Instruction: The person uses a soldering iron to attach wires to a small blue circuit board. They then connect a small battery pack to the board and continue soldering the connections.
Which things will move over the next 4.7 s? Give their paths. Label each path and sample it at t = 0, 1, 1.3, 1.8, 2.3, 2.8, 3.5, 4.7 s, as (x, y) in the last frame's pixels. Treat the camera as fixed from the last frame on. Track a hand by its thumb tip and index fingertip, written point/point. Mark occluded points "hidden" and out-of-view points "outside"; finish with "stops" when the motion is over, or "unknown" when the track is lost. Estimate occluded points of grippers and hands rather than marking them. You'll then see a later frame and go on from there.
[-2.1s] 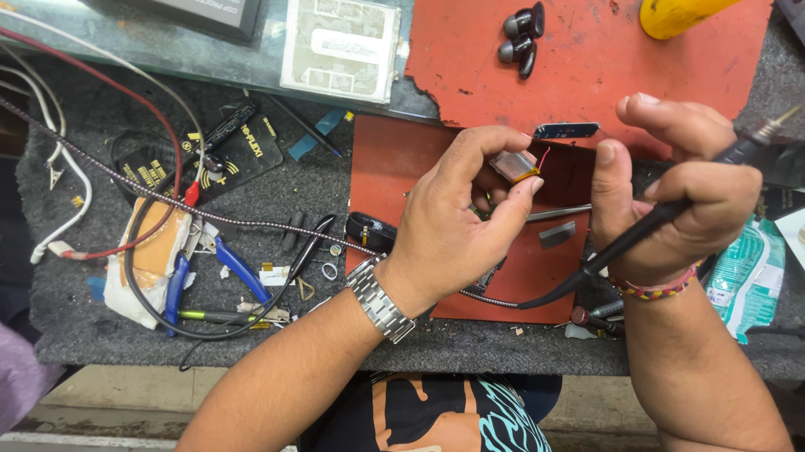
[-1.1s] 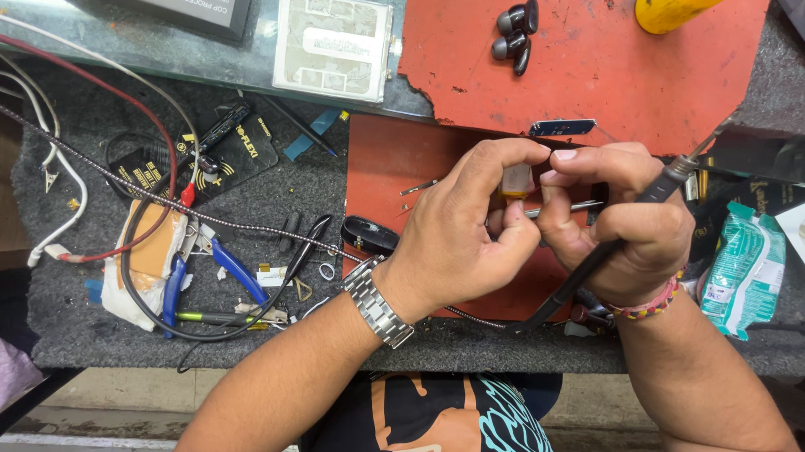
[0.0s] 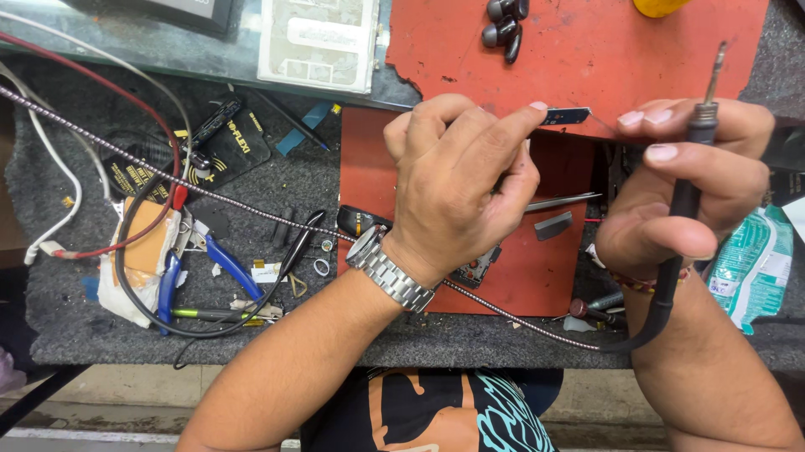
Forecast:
black soldering iron: (688, 188) (610, 188) (625, 185) (636, 175) (611, 174) (605, 178) (643, 182) (726, 192)
small blue circuit board: (558, 117) (542, 123) (548, 122) (549, 117) (550, 132) (532, 134) (539, 112) (543, 111)
small silver battery pack with yellow tape: hidden hidden hidden (498, 187) (518, 209) (510, 197) (498, 178) (397, 207)
left hand: (520, 149)/(544, 101) (505, 154)/(525, 109) (501, 160)/(526, 112) (515, 193)/(521, 108) (531, 216)/(550, 135) (521, 206)/(541, 106) (517, 177)/(524, 126) (425, 240)/(455, 174)
right hand: (680, 256)/(671, 149) (560, 134)/(599, 160) (569, 130)/(610, 159) (574, 119)/(627, 146) (567, 127)/(601, 147) (530, 165)/(591, 158) (569, 146)/(629, 155) (699, 170)/(690, 161)

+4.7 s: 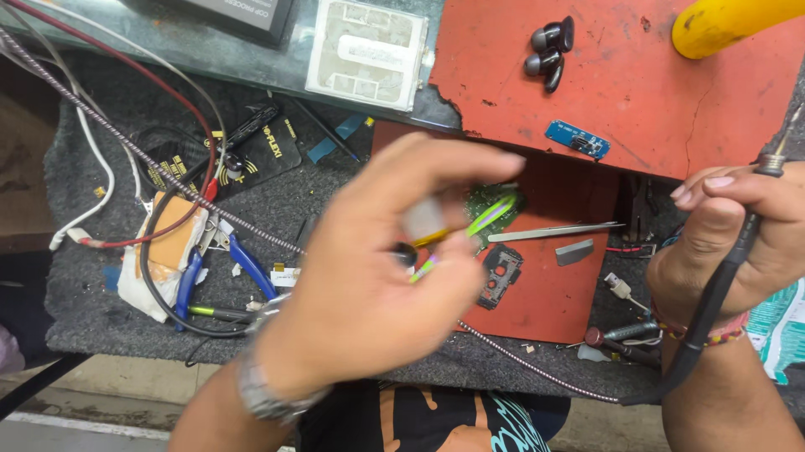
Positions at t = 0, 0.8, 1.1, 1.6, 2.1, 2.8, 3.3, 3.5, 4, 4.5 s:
black soldering iron: (747, 232) (695, 244) (682, 249) (663, 248) (632, 211) (667, 190) (649, 218) (641, 224) (645, 206) (657, 214)
small blue circuit board: (577, 141) (577, 141) (573, 139) (576, 145) (576, 149) (587, 142) (577, 150) (575, 158) (576, 148) (581, 149)
small silver battery pack with yellow tape: (424, 222) (532, 196) (537, 196) (529, 184) (536, 186) (541, 179) (530, 190) (531, 193) (534, 184) (538, 183)
left hand: (448, 257)/(485, 195) (550, 203)/(562, 177) (548, 192)/(577, 149) (551, 183)/(563, 129) (553, 184)/(576, 126) (563, 180)/(582, 122) (555, 191)/(573, 131) (548, 195)/(573, 143) (551, 183)/(572, 134) (560, 179)/(577, 127)
right hand: (721, 208)/(711, 198) (718, 259)/(660, 184) (680, 239)/(646, 199) (606, 217)/(647, 217) (578, 167)/(606, 179) (617, 144)/(662, 163) (576, 160)/(634, 195) (569, 167)/(628, 196) (572, 166)/(633, 188) (592, 161)/(642, 191)

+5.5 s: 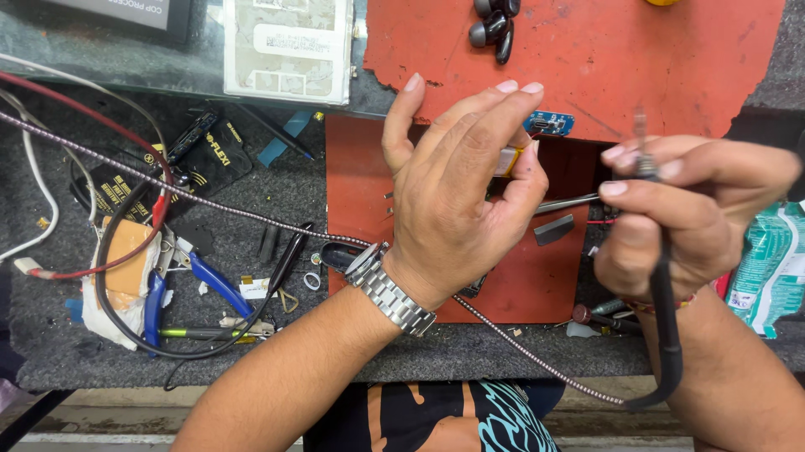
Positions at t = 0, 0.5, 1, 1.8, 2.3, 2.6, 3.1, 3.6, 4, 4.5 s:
black soldering iron: (657, 232) (613, 235) (620, 224) (624, 224) (627, 224) (626, 222) (631, 223) stops
right hand: (630, 222)/(620, 180) (568, 200)/(609, 202) (576, 194)/(623, 195) (577, 188)/(621, 192) (580, 190)/(624, 190) (580, 187)/(623, 191) (583, 185)/(626, 189) stops

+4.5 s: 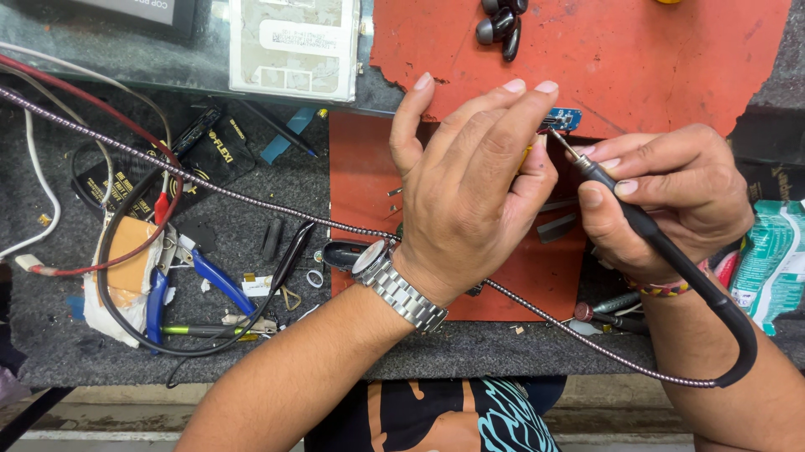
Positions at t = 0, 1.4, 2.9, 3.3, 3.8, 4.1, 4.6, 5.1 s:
black soldering iron: (636, 218) (636, 217) (655, 219) (653, 222) (632, 219) (600, 211) stops
small blue circuit board: (557, 119) (559, 118) (554, 119) (548, 119) (545, 127) (547, 132) (549, 131) (555, 127)
small silver battery pack with yellow tape: (525, 156) (527, 155) (521, 154) (514, 156) (480, 156) (477, 157) (481, 157) (485, 151)
left hand: (539, 144)/(548, 88) (542, 144)/(553, 89) (533, 145)/(545, 86) (528, 145)/(538, 89) (527, 156)/(502, 88) (524, 160)/(495, 87) (531, 162)/(507, 100) (538, 156)/(497, 84)
right hand: (588, 182)/(629, 184) (589, 181)/(629, 185) (606, 187)/(658, 180) (602, 220)/(646, 167) (546, 170)/(606, 185) (514, 162)/(580, 181) (516, 157)/(586, 181) (512, 163)/(586, 185)

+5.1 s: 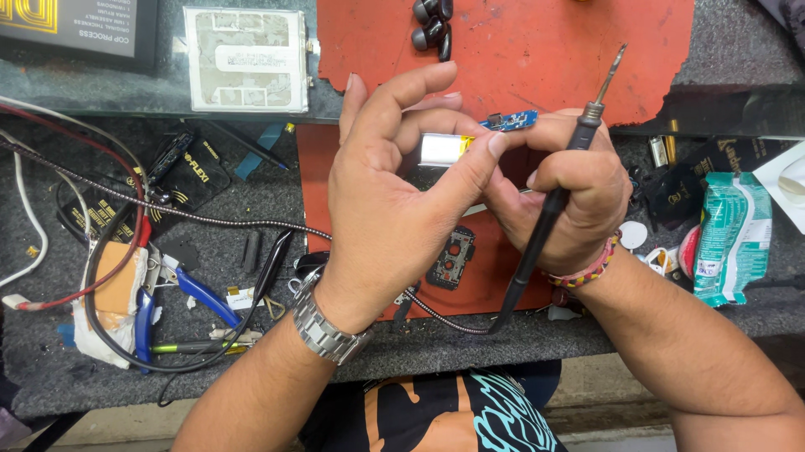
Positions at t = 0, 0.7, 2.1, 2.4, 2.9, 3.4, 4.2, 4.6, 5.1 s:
black soldering iron: (561, 191) (578, 192) (585, 171) (585, 173) (592, 175) (581, 171) (597, 168) (654, 195) (583, 235)
small blue circuit board: (508, 122) (508, 127) (501, 126) (497, 126) (494, 110) (494, 105) stops
small silver battery pack with yellow tape: (445, 149) (450, 158) (454, 147) (456, 142) (458, 132) (450, 132) hidden hidden hidden
left hand: (495, 149)/(449, 87) (488, 164)/(474, 109) (492, 164)/(502, 144) (490, 156)/(495, 135) (487, 152)/(494, 129) (485, 146)/(488, 126) (494, 144)/(493, 125) (495, 149)/(495, 128) (497, 150)/(494, 131)
right hand: (477, 160)/(543, 173) (498, 151)/(557, 168) (520, 125)/(569, 141) (516, 131)/(566, 153) (509, 129)/(573, 149) (498, 133)/(562, 153) (513, 142)/(579, 147) (661, 254)/(625, 158) (536, 192)/(570, 194)

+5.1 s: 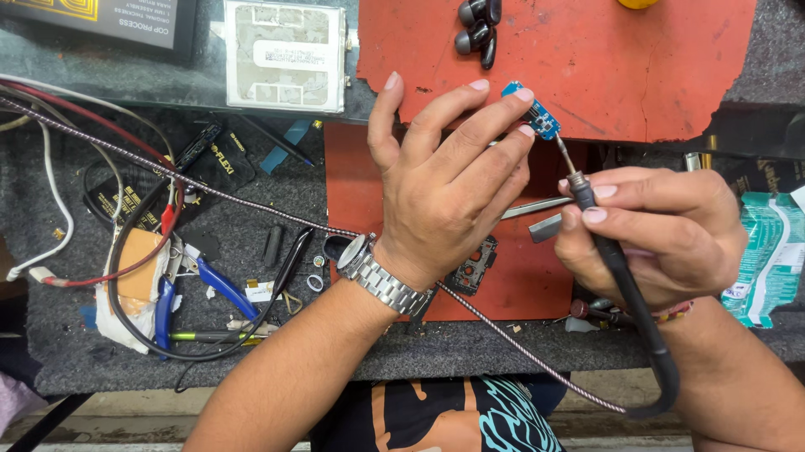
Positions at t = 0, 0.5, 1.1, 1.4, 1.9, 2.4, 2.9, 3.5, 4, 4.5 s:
right hand: (563, 201)/(599, 206) (560, 189)/(592, 199) (565, 186)/(603, 189) (564, 183)/(602, 189) (558, 185)/(594, 191) (560, 187)/(598, 192) (563, 186)/(597, 192) (563, 189)/(599, 197) (556, 192)/(591, 197) (561, 189)/(602, 193)

